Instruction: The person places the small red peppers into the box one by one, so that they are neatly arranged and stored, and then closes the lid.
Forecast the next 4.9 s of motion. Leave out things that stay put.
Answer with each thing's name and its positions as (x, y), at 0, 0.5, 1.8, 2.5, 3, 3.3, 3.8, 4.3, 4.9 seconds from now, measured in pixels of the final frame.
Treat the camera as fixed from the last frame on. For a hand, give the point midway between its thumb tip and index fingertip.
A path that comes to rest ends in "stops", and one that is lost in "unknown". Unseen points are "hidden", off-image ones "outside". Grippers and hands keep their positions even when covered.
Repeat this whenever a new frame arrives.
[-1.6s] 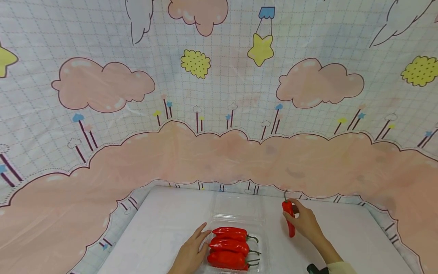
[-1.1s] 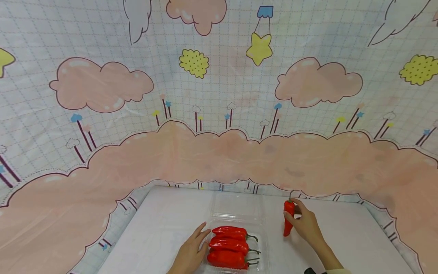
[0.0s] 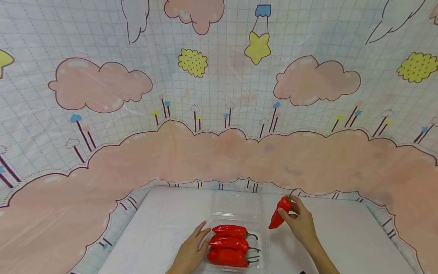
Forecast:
small red pepper: (281, 211) (273, 213) (254, 216) (245, 219) (241, 220) (237, 222) (228, 227) stops
right hand: (278, 202) (272, 203) (256, 209) (247, 213) (241, 215) (238, 216) (237, 219) (243, 219) (253, 211)

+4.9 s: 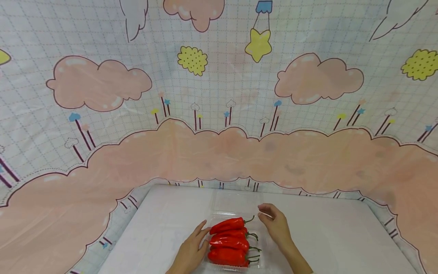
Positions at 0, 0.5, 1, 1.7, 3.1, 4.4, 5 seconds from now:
right hand: (253, 210) (260, 207) (263, 206) (261, 204) (259, 205) (261, 202) (262, 203)

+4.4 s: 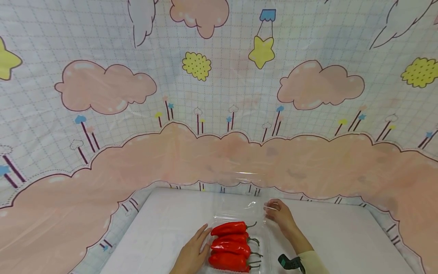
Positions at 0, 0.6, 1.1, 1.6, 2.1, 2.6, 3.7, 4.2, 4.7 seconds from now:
left hand: (207, 236) (207, 236) (200, 226) (205, 201) (202, 183) (206, 180) (207, 188) (204, 193) (203, 198)
right hand: (262, 206) (263, 207) (263, 207) (263, 208) (263, 209) (263, 209) (266, 197) (269, 200) (269, 204)

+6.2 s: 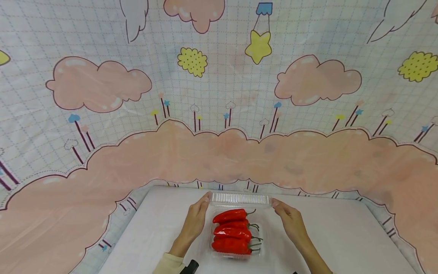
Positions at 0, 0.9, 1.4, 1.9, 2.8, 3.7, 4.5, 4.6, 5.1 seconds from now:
left hand: (204, 196) (206, 203) (207, 209) (207, 214) (208, 220) (209, 228) (205, 234) stops
right hand: (269, 201) (268, 207) (266, 214) (264, 220) (261, 228) (260, 235) (264, 238) stops

